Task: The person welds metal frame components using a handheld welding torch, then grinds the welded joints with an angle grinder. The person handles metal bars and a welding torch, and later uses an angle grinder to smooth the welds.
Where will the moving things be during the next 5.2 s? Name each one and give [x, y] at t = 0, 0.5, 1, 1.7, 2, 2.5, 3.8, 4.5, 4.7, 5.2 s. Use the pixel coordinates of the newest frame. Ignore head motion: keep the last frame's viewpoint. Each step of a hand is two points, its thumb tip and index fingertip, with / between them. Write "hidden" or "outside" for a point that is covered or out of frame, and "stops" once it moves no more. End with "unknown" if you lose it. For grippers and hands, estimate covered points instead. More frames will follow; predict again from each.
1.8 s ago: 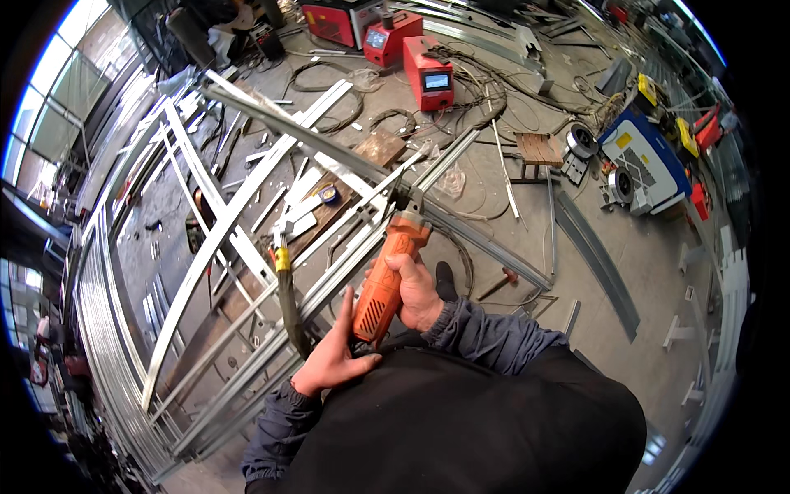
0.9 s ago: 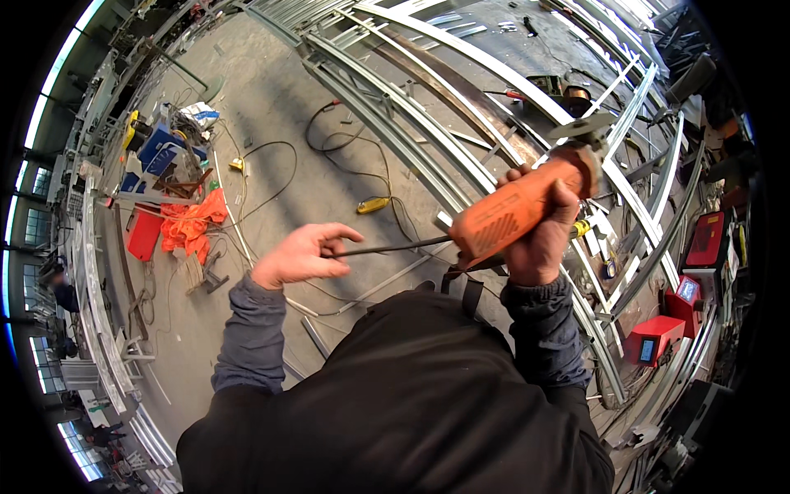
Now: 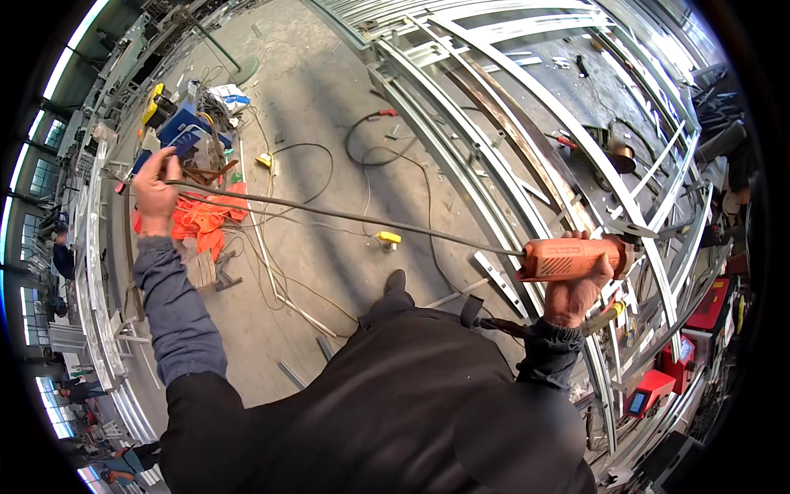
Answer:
orange angle grinder with black cord: [574, 258] [448, 201] [425, 208] [402, 150] [393, 203] [303, 252] [281, 226] stops
left hand: [174, 157]/[172, 148] [63, 234]/[59, 225] [170, 269]/[168, 265] [229, 283]/[237, 281] [202, 229]/[214, 233] [255, 220]/[257, 226] [276, 217]/[279, 218] [408, 201]/[419, 199] [446, 204]/[458, 205] [494, 208]/[523, 196]
right hand: [605, 258]/[585, 234] [417, 155]/[396, 160] [390, 176]/[374, 183] [358, 145]/[347, 152] [333, 190]/[327, 197] [398, 237]/[401, 238] [394, 312]/[402, 316] [504, 304]/[504, 299] [512, 299]/[509, 293] [578, 212]/[579, 211]

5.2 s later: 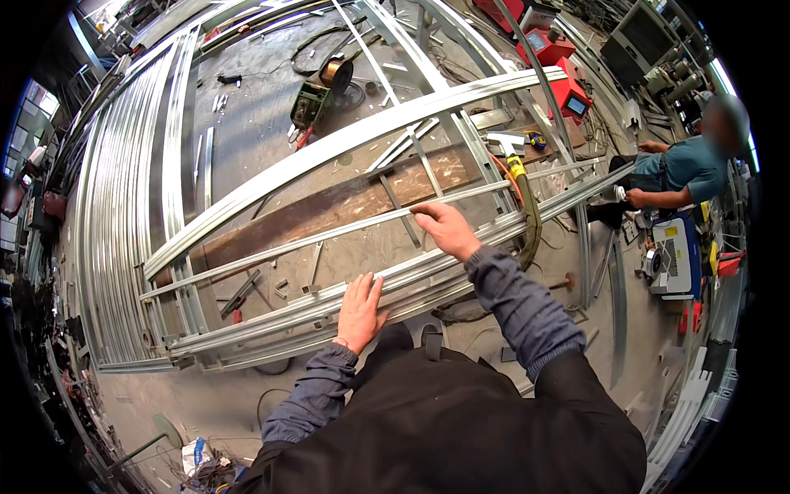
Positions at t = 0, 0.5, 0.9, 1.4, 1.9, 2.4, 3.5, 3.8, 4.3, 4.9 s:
T-shaped metal hammer: [396, 205] [392, 184] [357, 167] [406, 151] [629, 305] [641, 291] [639, 184] [636, 185] [634, 197] [623, 193]
left hand: [387, 311]/[381, 278] [374, 302]/[378, 281] [369, 304]/[372, 282] [356, 301]/[359, 278] [535, 257]/[542, 237] [555, 211]/[555, 189] [545, 225]/[545, 204] [542, 229]/[543, 207] [576, 214]/[576, 194] [615, 183]/[609, 168]
right hand: [417, 218]/[413, 211] [388, 199]/[396, 198] [364, 174]/[365, 174] [407, 166]/[410, 156] [630, 301]/[631, 298] [642, 291]/[637, 286] [640, 189]/[641, 179] [638, 191]/[637, 180] [636, 192]/[630, 192] [628, 191]/[620, 189]

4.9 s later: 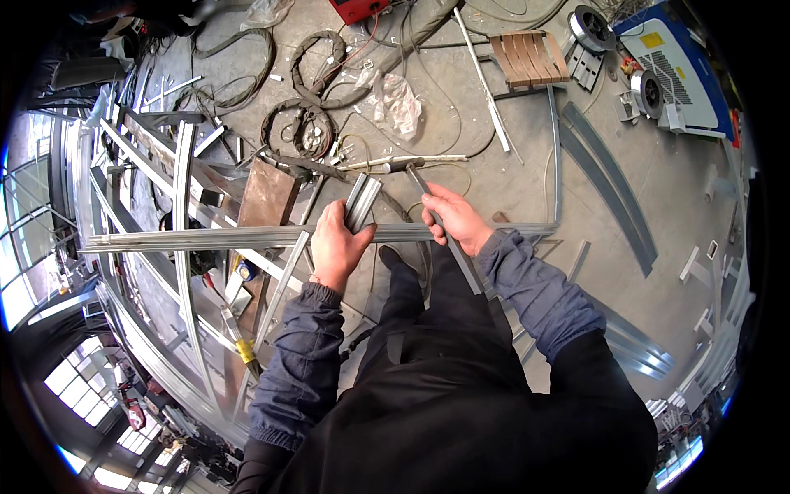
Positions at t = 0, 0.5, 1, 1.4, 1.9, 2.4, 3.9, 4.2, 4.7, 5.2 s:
T-shaped metal hammer: [427, 195] [408, 200] [427, 200] [431, 204] [441, 198] [442, 190] [343, 149] [390, 181] [477, 162] [469, 230]
left hand: [371, 227]/[345, 205] [366, 226]/[342, 219] [363, 229]/[341, 220] [365, 228]/[344, 219] [366, 225]/[350, 217] [366, 219]/[354, 212] [375, 219]/[362, 209] [378, 218]/[365, 209] [383, 218]/[369, 205] [368, 239]/[351, 223]
right hand: [425, 197]/[415, 187] [413, 205]/[400, 194] [423, 195]/[416, 190] [425, 199]/[416, 195] [441, 215]/[440, 187] [433, 192]/[435, 190] [381, 177]/[328, 133] [441, 191]/[397, 167] [468, 178]/[465, 156] [454, 208]/[458, 218]

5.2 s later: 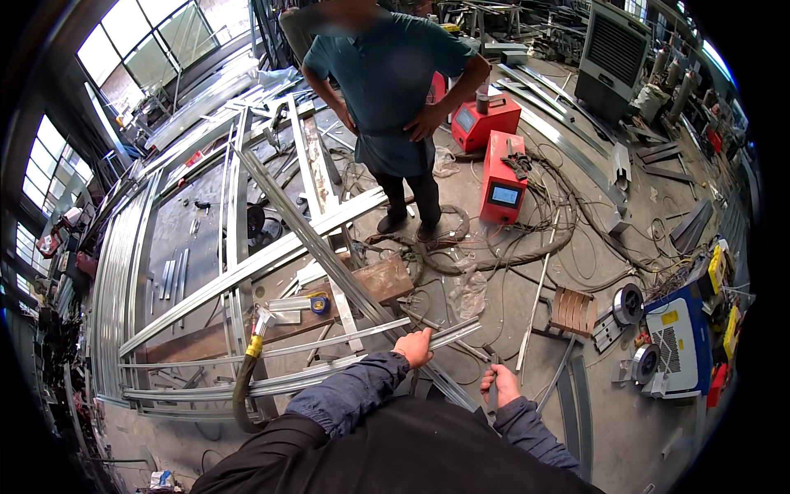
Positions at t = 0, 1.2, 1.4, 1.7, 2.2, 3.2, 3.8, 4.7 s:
T-shaped metal hammer: [492, 380] [489, 369] [484, 370] [473, 361] [523, 362] [478, 353] [462, 352] [469, 356]
left hand: [429, 352]/[426, 337] [425, 351]/[422, 339] [425, 354]/[422, 340] [425, 355]/[423, 340] [425, 356]/[421, 342] [423, 352]/[418, 339] [419, 348]/[414, 336] [441, 337]/[436, 326]
right hand: [492, 364]/[491, 370] [483, 372]/[483, 375] [477, 373]/[476, 372] [462, 366]/[466, 357] [491, 369]/[520, 367] [460, 370]/[486, 365] [453, 369]/[480, 358] [462, 366]/[457, 360]

